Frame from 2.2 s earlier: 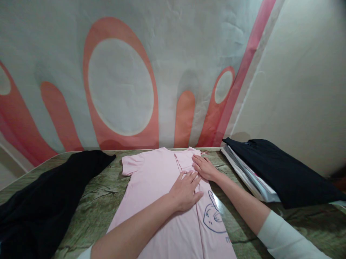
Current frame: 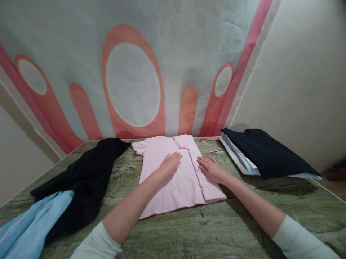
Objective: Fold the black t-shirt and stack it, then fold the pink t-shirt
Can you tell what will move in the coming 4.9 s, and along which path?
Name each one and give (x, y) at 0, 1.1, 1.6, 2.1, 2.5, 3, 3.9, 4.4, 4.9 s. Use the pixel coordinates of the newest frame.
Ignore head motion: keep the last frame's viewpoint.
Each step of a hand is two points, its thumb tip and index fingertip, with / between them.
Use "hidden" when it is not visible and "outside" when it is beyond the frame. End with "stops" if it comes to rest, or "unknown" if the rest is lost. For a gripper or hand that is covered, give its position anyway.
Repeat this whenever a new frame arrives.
pink t-shirt: (176, 176) (170, 172) stops
left hand: (180, 162)/(182, 157) (193, 169)/(198, 166) (193, 169)/(198, 166) (192, 169)/(198, 165) (192, 169)/(198, 166) (192, 169)/(198, 165) (196, 172)/(198, 172) (195, 172)/(197, 173) (197, 174)/(198, 175)
right hand: (201, 167)/(197, 161) (199, 178)/(200, 179) (200, 180)/(201, 179) (200, 179)/(198, 176) (202, 178)/(201, 178) (201, 178)/(202, 182) (202, 177)/(198, 175) (207, 184)/(201, 185) (212, 192)/(204, 191)

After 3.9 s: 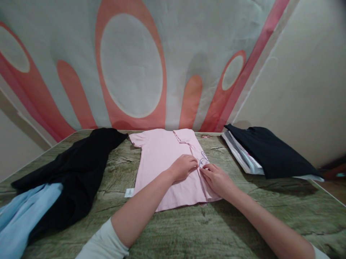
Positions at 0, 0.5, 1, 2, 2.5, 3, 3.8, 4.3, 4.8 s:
pink t-shirt: (170, 168) (170, 168) (170, 168) (172, 167) (173, 179) (174, 179) (174, 179) (174, 179) (177, 175)
left hand: (198, 168)/(199, 168) (197, 169)/(198, 169) (199, 171)/(199, 172) (202, 178)/(201, 179) (210, 221)/(207, 212) (208, 179)/(205, 166) (209, 183)/(204, 168) (146, 174)/(142, 162) (142, 186)/(136, 176)
right hand: (204, 174)/(199, 172) (209, 181)/(202, 183) (214, 190)/(206, 189) (215, 183)/(205, 180) (210, 186)/(206, 177) (200, 151)/(197, 146) (199, 141)/(201, 135) (161, 143)/(161, 139) (133, 142)/(136, 138)

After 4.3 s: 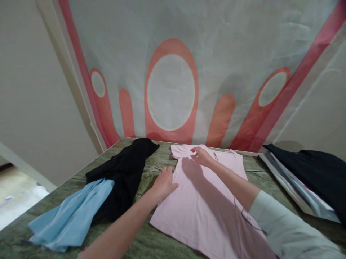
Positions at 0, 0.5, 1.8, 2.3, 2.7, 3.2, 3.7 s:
pink t-shirt: (207, 198) (210, 192) (226, 199) (226, 201) (228, 207) (228, 208) (231, 201)
left hand: (178, 185)/(174, 171) (174, 195)/(169, 184) (217, 214)/(216, 188) (206, 188)/(208, 180) (206, 197)/(207, 183) (203, 212)/(205, 193) (197, 166)/(198, 165)
right hand: (192, 156)/(191, 152) (166, 151)/(169, 148) (217, 158)/(216, 157) unknown

